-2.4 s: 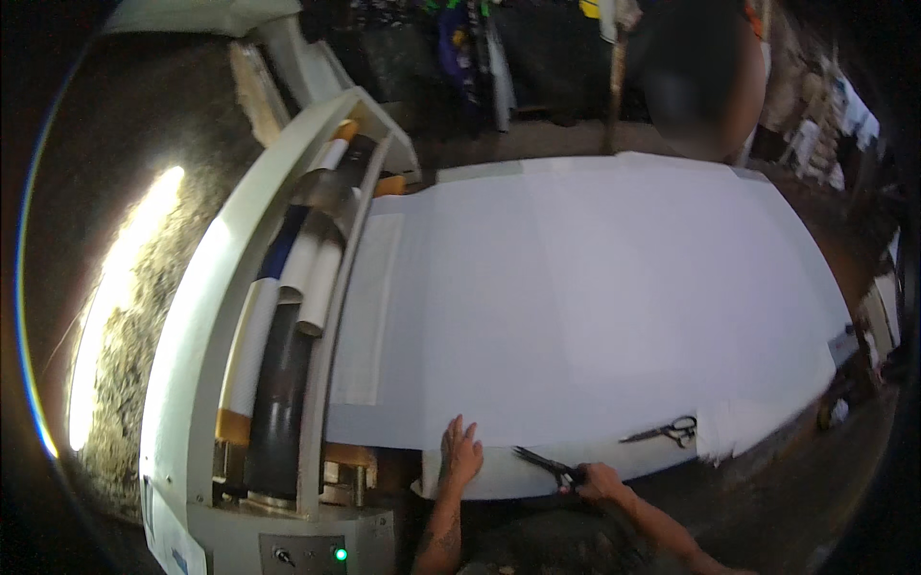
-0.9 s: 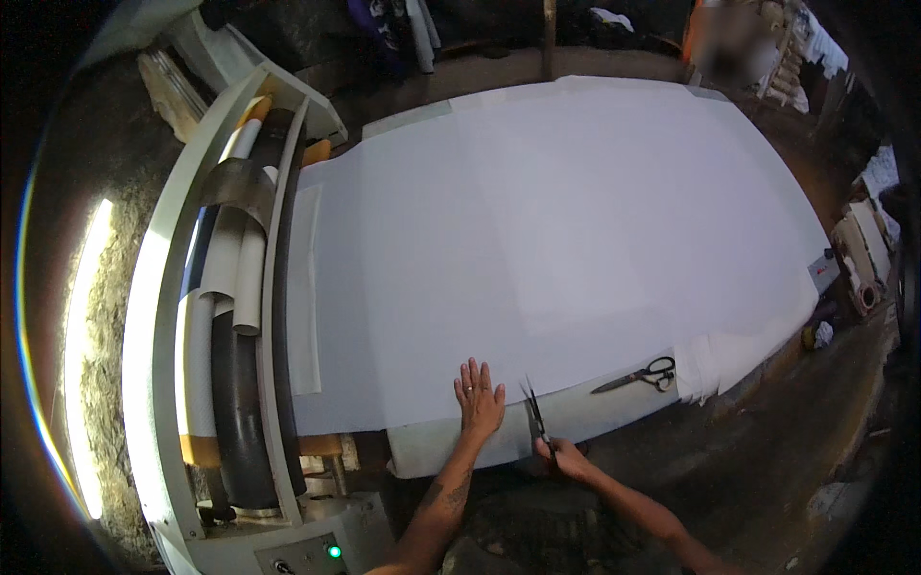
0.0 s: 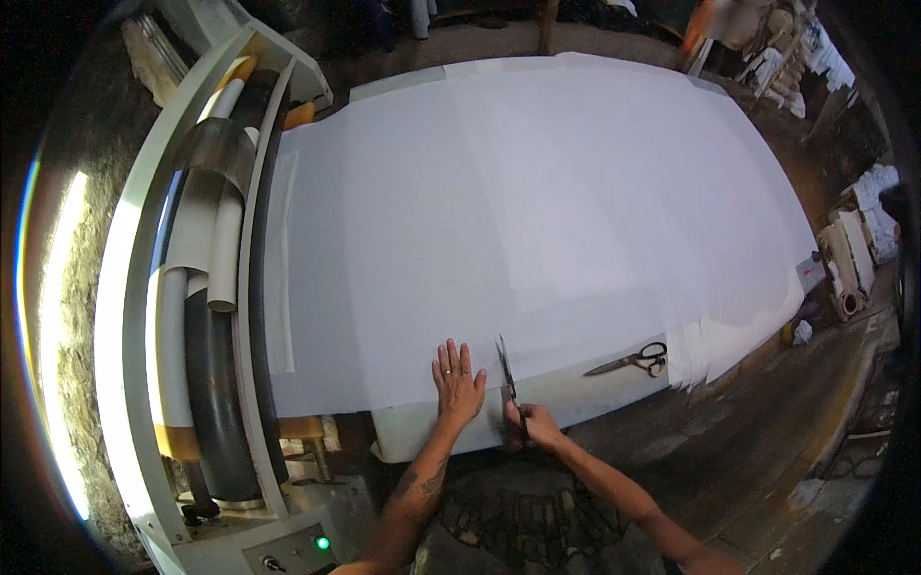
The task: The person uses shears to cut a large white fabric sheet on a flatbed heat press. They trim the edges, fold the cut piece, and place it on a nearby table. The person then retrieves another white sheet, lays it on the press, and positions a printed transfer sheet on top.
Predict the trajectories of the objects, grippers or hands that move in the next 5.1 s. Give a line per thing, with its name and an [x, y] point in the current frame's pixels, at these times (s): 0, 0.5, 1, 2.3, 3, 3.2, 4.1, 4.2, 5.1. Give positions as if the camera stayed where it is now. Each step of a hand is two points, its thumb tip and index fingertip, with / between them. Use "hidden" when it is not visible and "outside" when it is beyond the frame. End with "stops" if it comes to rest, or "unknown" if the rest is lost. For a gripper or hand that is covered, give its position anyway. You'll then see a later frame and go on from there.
black-handled shears: [511, 388] [503, 366] [498, 360] [462, 268] [447, 227] [443, 212] [423, 160] [421, 155] [408, 122]
right hand: [508, 403]/[514, 426] [498, 384]/[507, 407] [490, 376]/[503, 395] [450, 276]/[464, 301] [431, 224]/[445, 250] [426, 205]/[438, 232] [406, 150]/[419, 173] [404, 145]/[418, 168] [393, 112]/[406, 129]

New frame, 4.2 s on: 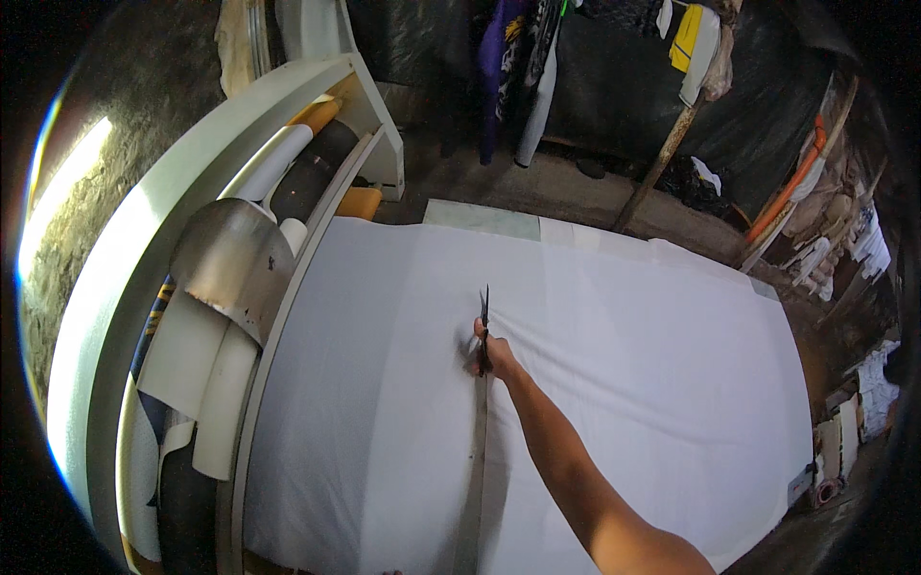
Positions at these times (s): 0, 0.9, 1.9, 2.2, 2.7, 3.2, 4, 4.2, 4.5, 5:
black-handled shears: [485, 329] [481, 275] [477, 455] [469, 547] outside stops
printed jersey transfer sheet: [226, 402] [226, 402] [220, 404] [198, 446] outside [656, 475] [791, 409] [681, 433] [668, 448] [665, 454]
curled transfer paper sheet: [180, 356] [180, 356] [180, 356] [180, 356] [180, 356] [180, 356] [212, 341] [233, 343] [232, 358] [210, 388]
left hand: outside outside/[381, 555] [250, 469]/[203, 472] [218, 499]/[187, 506] unknown
right hand: [477, 324]/[481, 352] [473, 265]/[479, 288] [476, 477]/[490, 491] outside outside outside/[617, 545] [822, 506]/[822, 512] [674, 520]/[676, 519] [598, 521]/[598, 508] [604, 530]/[604, 521]

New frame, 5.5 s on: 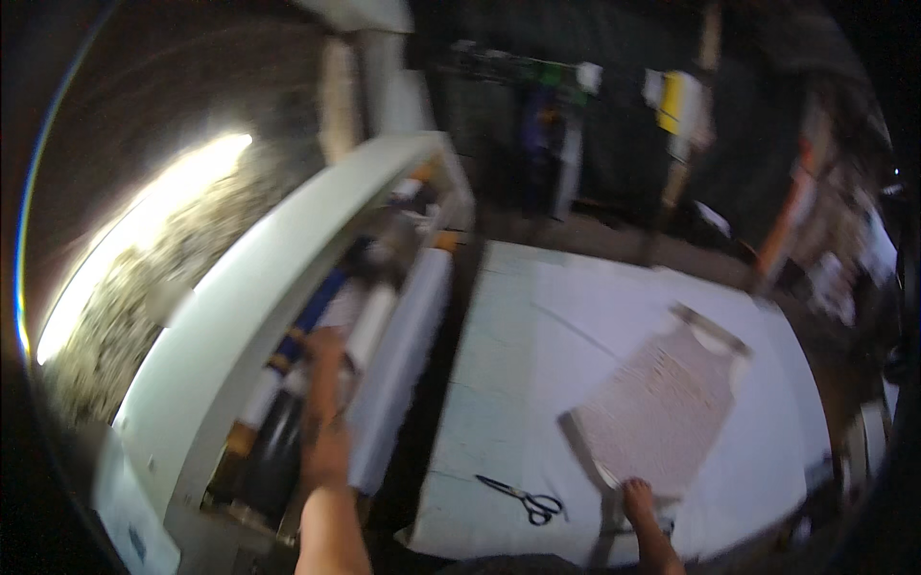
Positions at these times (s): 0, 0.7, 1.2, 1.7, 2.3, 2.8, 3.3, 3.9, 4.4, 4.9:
black-handled shears: [524, 499] [524, 499] [524, 499] [524, 499] [524, 499] [524, 499] hidden hidden [802, 451] [849, 412]
printed jersey transfer sheet: [659, 405] [699, 364] [662, 415] [647, 408] [615, 404] [642, 412] [700, 448] [724, 439] [820, 410] [877, 379]
left hand: [336, 340]/[336, 337] [502, 502]/[511, 487] [507, 515]/[506, 493] [139, 557]/[130, 545] [140, 521]/[125, 504] [322, 543]/[298, 518] [545, 493]/[548, 474] [703, 485]/[700, 474] [791, 462]/[800, 442] [842, 418]/[841, 411]
right hand: [626, 496]/[625, 487] [718, 418]/[720, 414] [642, 502]/[644, 487] [640, 482]/[639, 472] [619, 474]/[618, 465] [666, 456]/[666, 448] [751, 472]/[752, 473] [773, 418]/[771, 416] unknown

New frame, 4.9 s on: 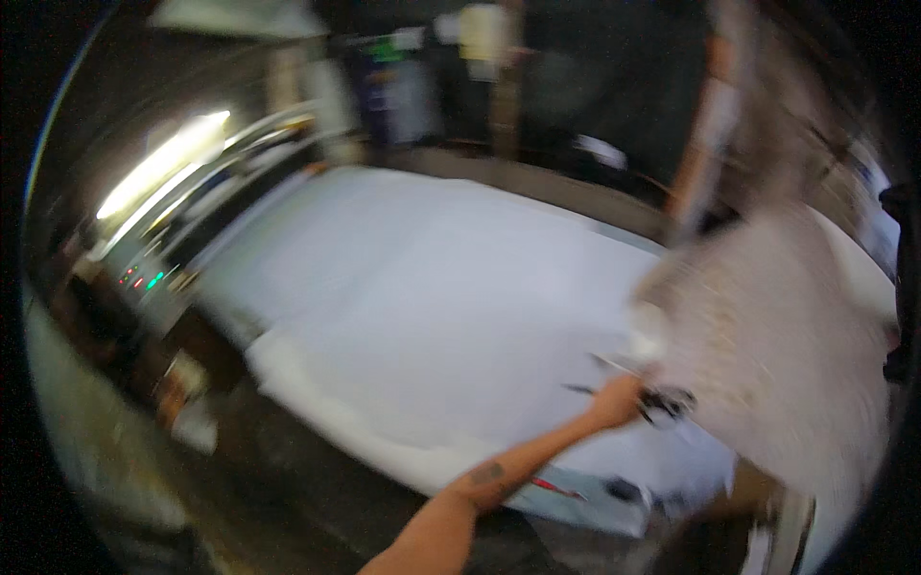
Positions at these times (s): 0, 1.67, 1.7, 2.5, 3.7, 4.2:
black-handled shears: [648, 401] [822, 476] [821, 479] [821, 485] [806, 489] [798, 510]
printed jersey transfer sheet: [763, 352] [847, 475] [845, 478] [834, 495] [829, 507] [827, 508]
left hand: [630, 406]/[636, 391] [822, 488]/[817, 488] [820, 492]/[816, 491] [818, 496]/[815, 493] [802, 489]/[811, 490] [796, 505]/[803, 510]
right hand: [874, 350]/[876, 331] [818, 543]/[824, 530] [815, 546]/[821, 534] unknown

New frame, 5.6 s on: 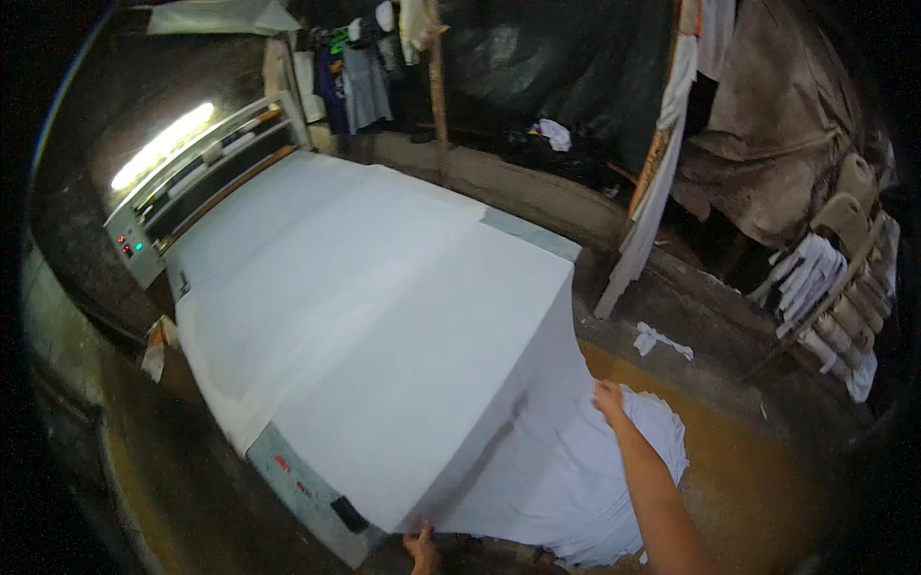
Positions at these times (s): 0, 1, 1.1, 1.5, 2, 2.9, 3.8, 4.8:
large white fabric sheet: [417, 345] [584, 407] [600, 419] [545, 411] [460, 365] [660, 433] [614, 471] [617, 466]
left hand: [424, 520]/[412, 520] outside outside [595, 572]/[596, 566] [419, 458]/[401, 452] [712, 521]/[702, 507] [599, 547]/[595, 532] [519, 531]/[516, 525]
right hand: [594, 385]/[594, 386] [700, 315]/[703, 320] [733, 330]/[736, 335] [737, 451]/[741, 450] [503, 373]/[518, 359] [746, 334]/[743, 335] [672, 480]/[678, 472] [495, 478]/[505, 460]

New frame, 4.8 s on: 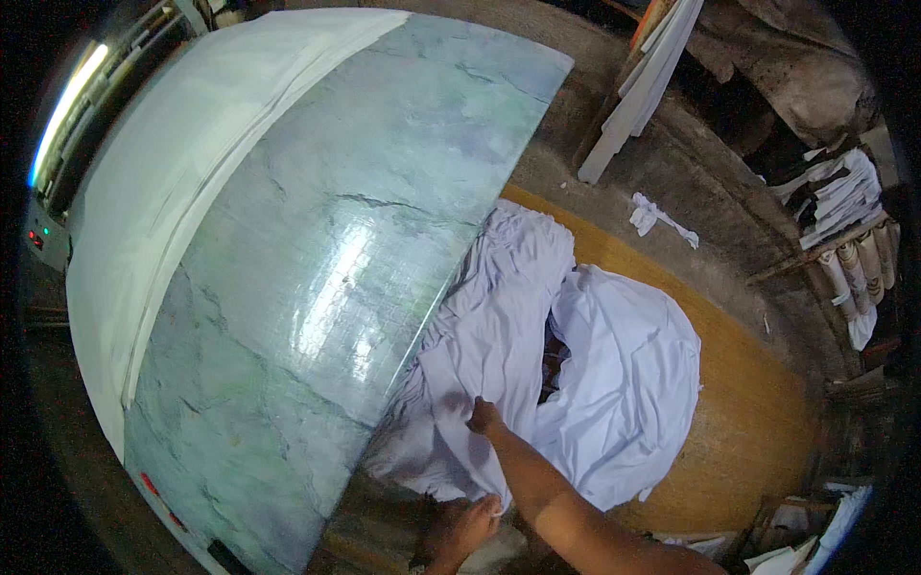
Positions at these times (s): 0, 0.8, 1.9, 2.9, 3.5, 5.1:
large white fabric sheet: [475, 359] [457, 409] [535, 499] [162, 67] hidden [84, 191]
left hand: [498, 514]/[494, 504] [534, 507]/[528, 473] unknown
right hand: [457, 425]/[470, 394] [526, 492]/[540, 483] [843, 293]/[845, 275] unknown

